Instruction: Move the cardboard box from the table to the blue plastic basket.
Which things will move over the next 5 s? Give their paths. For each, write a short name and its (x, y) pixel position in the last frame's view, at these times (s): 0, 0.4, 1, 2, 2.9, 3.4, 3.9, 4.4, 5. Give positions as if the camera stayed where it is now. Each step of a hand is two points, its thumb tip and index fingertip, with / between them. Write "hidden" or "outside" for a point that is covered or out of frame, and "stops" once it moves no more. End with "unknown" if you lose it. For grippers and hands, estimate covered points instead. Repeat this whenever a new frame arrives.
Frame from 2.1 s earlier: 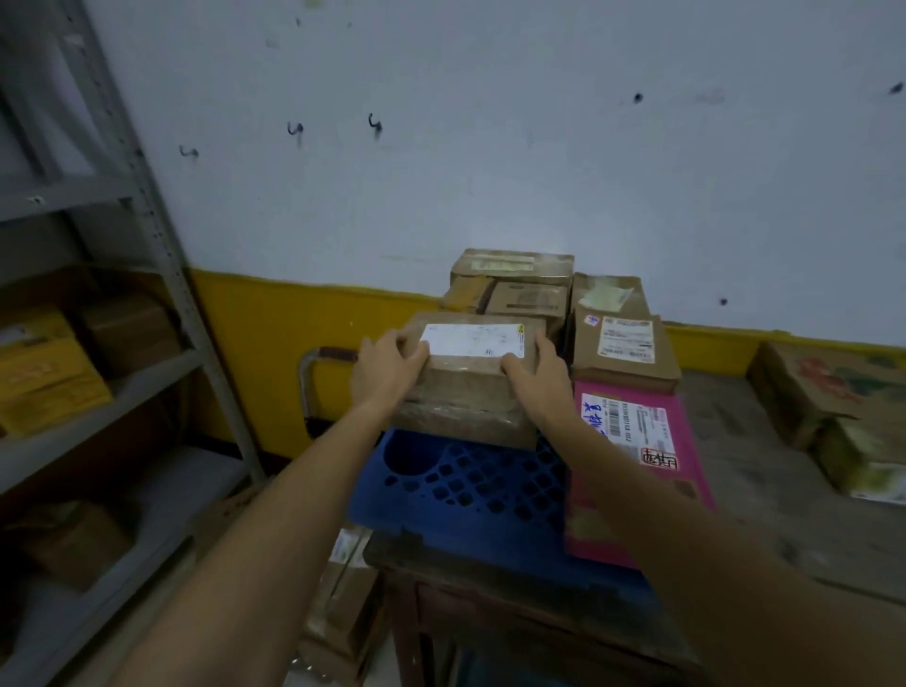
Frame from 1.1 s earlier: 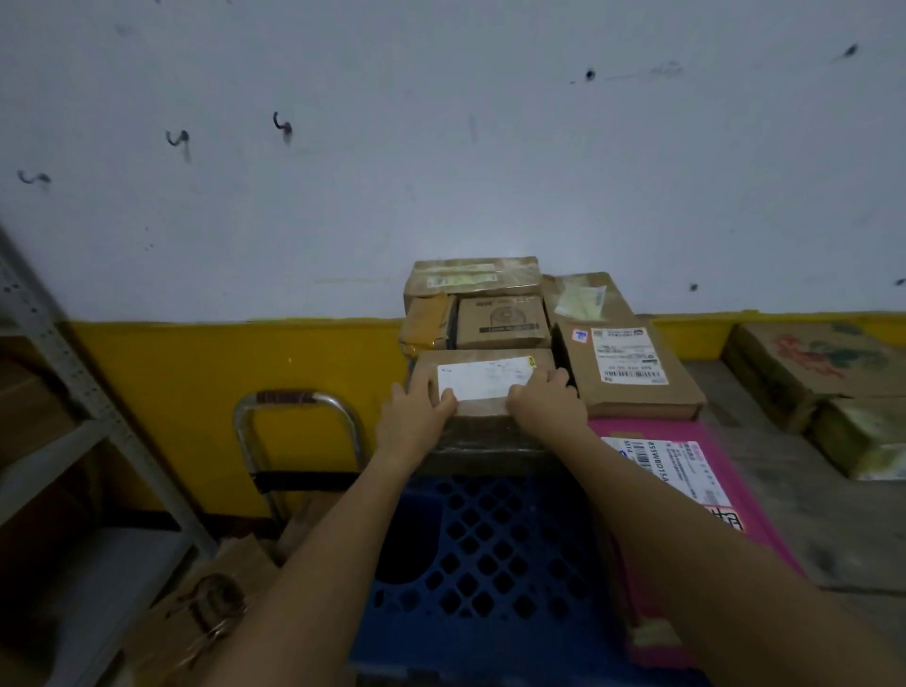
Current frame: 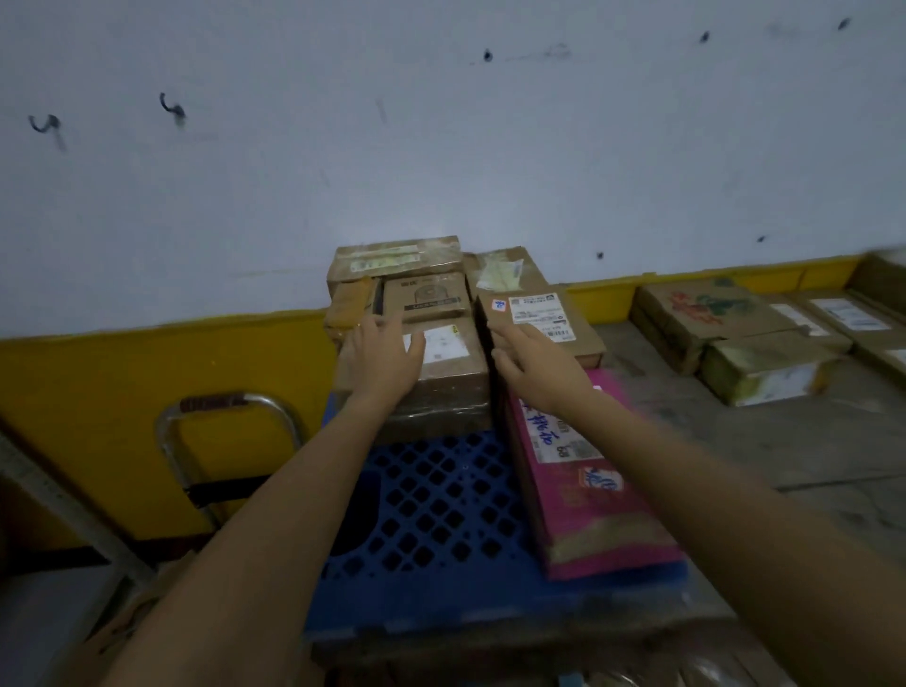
brown box wrapped in clear tape: (883, 280) (883, 280) (883, 280) (883, 280) outside (905, 268) (861, 269) (641, 394) (350, 536)
left hand: (415, 326)/(399, 314) (658, 307)/(635, 292) outside outside/(894, 246) (896, 276)/(853, 273) (898, 244)/(869, 231) (864, 249)/(812, 225) (611, 413)/(513, 368) (272, 551)/(212, 526)
right hand: (492, 344)/(487, 314) (750, 348)/(730, 310) outside outside outside outside outside (820, 356)/(766, 271) (415, 494)/(416, 436)

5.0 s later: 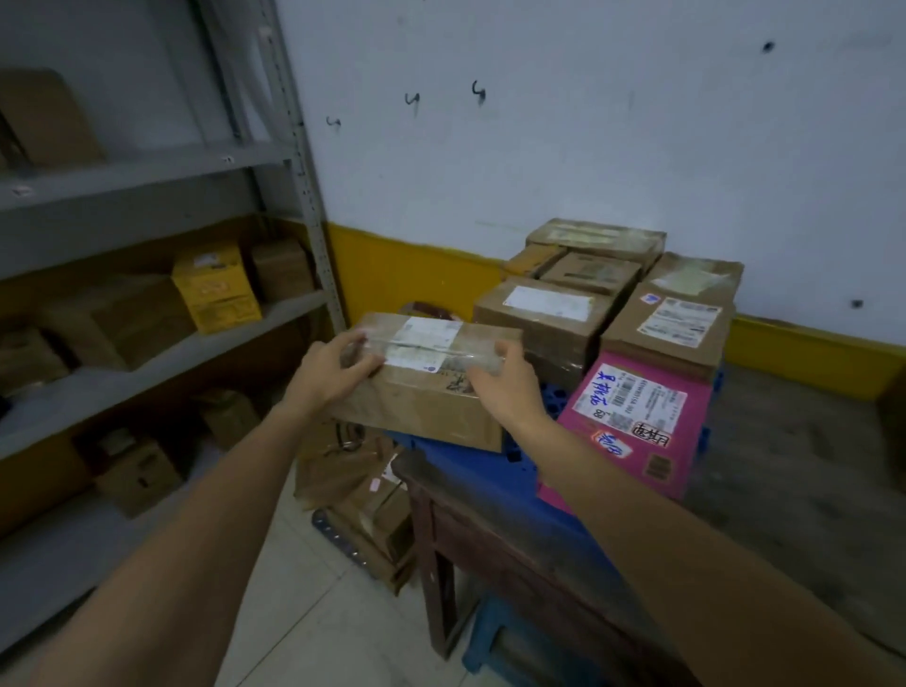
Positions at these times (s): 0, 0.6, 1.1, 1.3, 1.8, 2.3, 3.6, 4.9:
brown box wrapped in clear tape: (425, 377) (484, 377) (493, 375) (495, 376) (489, 384) stops
left hand: (381, 351)/(367, 329) (449, 352)/(442, 334) (459, 350)/(450, 332) (459, 350)/(450, 333) (528, 328)/(522, 308) outside outside outside
right hand: (460, 361)/(490, 339) (499, 369)/(528, 358) (511, 365)/(539, 358) (511, 367)/(539, 360) (596, 376)/(634, 341) outside outside unknown

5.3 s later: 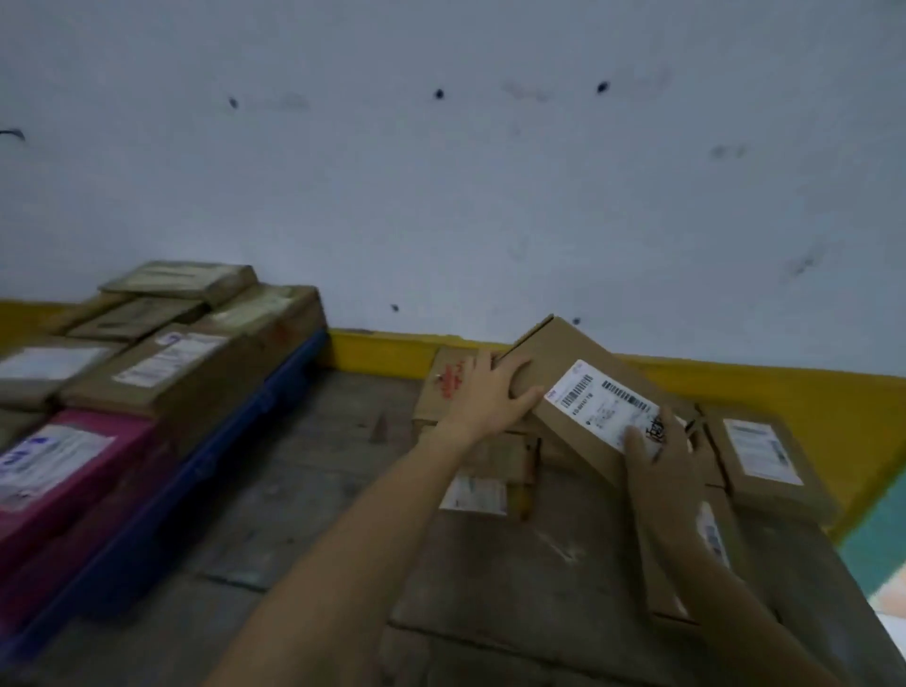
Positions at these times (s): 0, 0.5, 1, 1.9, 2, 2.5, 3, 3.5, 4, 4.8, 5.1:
flat brown box with barcode label and red stamp: (595, 404) (241, 364) outside outside stops
small box with yellow tape: (481, 475) (481, 475) (481, 475) (481, 475) (481, 475) (481, 475) (481, 475) (475, 469) (491, 480) (411, 406) (310, 340)
left hand: (540, 384)/(527, 352) (164, 347)/(168, 318) outside outside outside outside/(10, 332) (345, 439)/(351, 406) (416, 449)/(420, 431) (440, 449)/(450, 428) (322, 390)/(332, 359) (208, 321)/(221, 293)
right hand: (632, 425)/(664, 403) (254, 378)/(303, 351) outside/(43, 362) outside/(8, 388) outside/(9, 384) (94, 417)/(152, 374) (421, 514)/(465, 473) (466, 487)/(494, 463) (488, 471)/(523, 448) (386, 407)/(428, 377) (260, 335)/(313, 306)

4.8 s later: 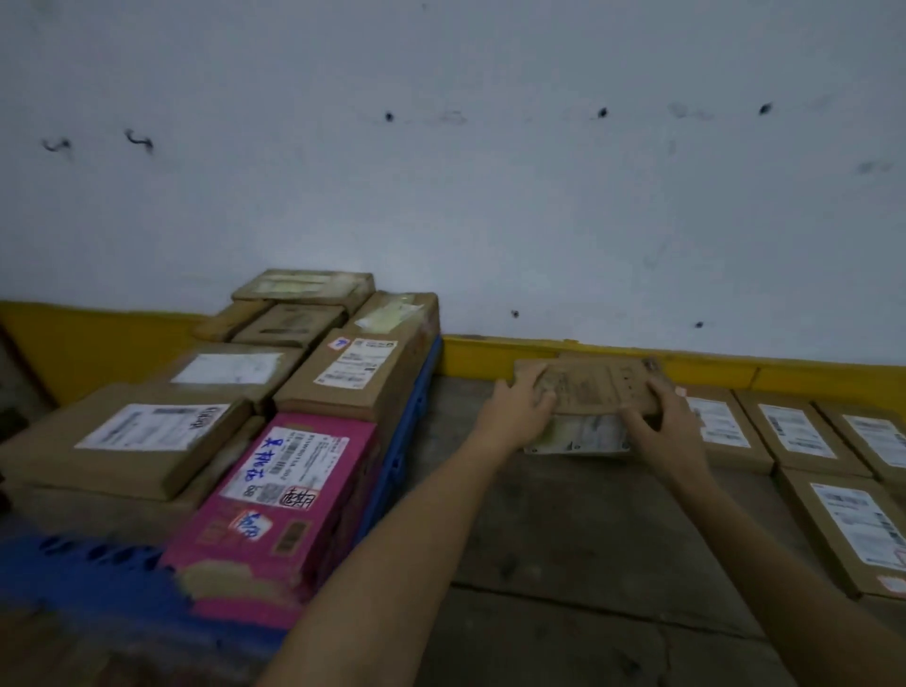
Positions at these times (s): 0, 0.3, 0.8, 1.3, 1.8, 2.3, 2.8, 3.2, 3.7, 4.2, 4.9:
small box with yellow tape: (587, 405) (491, 343) (294, 306) (280, 314) (277, 312) (267, 309) stops
left hand: (553, 389)/(543, 359) (445, 324)/(440, 298) (228, 270)/(237, 257) (220, 282)/(232, 275) (222, 284)/(236, 277) (222, 273)/(232, 266) (273, 249)/(279, 237) (451, 304)/(451, 287) (577, 381)/(572, 363) stops
right hand: (620, 403)/(647, 375) (510, 336)/(543, 309) (285, 285)/(322, 273) (263, 288)/(294, 276) (260, 291)/(290, 273) (270, 291)/(296, 269) (368, 304)/(390, 280) (513, 348)/(529, 320) (639, 417)/(659, 391) (659, 419)/(681, 404) (649, 420)/(662, 402)

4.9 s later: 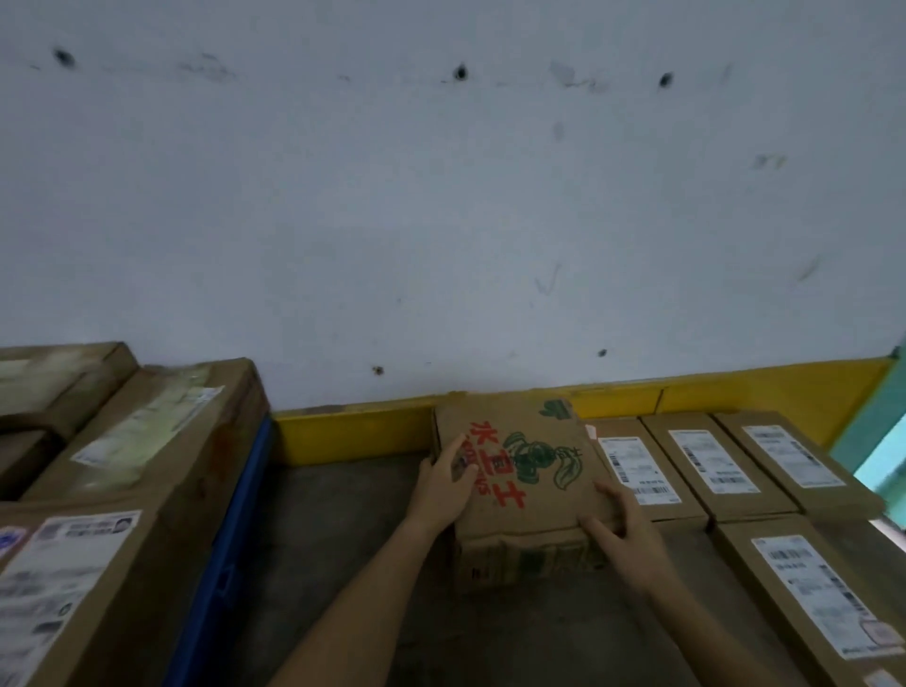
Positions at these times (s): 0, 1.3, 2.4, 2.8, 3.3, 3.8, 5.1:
box with red characters and green turtle print: (521, 482) (461, 293) outside outside outside outside outside
left hand: (475, 458)/(463, 429) (301, 271)/(257, 186) outside outside outside outside outside
right hand: (581, 517)/(590, 482) (647, 407)/(681, 310) outside outside outside outside outside

